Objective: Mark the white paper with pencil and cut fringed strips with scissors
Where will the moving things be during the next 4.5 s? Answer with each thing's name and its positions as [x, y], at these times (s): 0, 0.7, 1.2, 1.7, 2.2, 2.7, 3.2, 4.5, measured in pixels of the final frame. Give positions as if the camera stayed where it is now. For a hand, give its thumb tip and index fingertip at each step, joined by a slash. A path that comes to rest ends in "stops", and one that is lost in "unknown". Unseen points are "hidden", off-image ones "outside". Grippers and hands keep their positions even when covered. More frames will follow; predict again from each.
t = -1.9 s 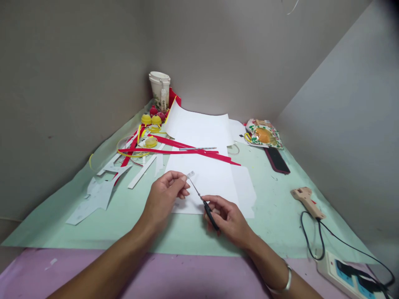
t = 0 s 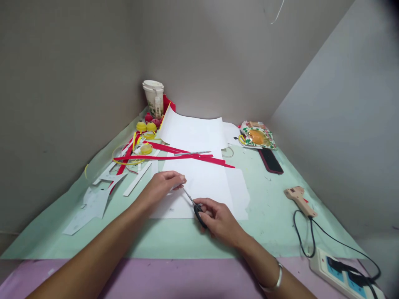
black-handled scissors: [195, 206] [201, 198] [203, 198] [200, 201] [198, 203] [196, 205] stops
small white paper piece: [183, 180] [180, 174] [187, 190] [184, 189] [177, 183] [177, 183] [177, 181] [178, 185]
left hand: [186, 177]/[186, 184] [180, 173]/[182, 171] [187, 190]/[188, 185] [185, 189]/[184, 184] [177, 185]/[177, 182] [176, 182]/[179, 184] [176, 181]/[180, 180] [179, 183]/[182, 182]
right hand: [198, 215]/[192, 205] [202, 207]/[199, 195] [204, 209]/[201, 194] [203, 214]/[197, 197] [202, 218]/[195, 200] [200, 219]/[194, 202] stops

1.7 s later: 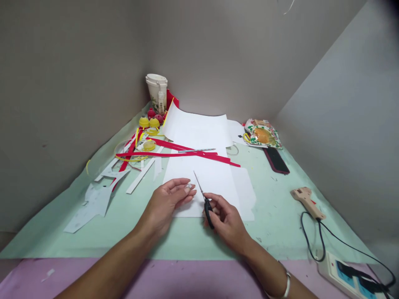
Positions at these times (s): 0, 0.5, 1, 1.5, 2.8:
small white paper piece: [189, 187] [183, 181] [182, 180] [182, 178] [184, 182]
left hand: [191, 187]/[189, 181] [183, 183]/[182, 180] [182, 180]/[184, 182] [182, 178]/[185, 177] [185, 181]/[188, 179]
right hand: [209, 214]/[203, 196] [207, 217]/[201, 198] [206, 218]/[200, 201] stops

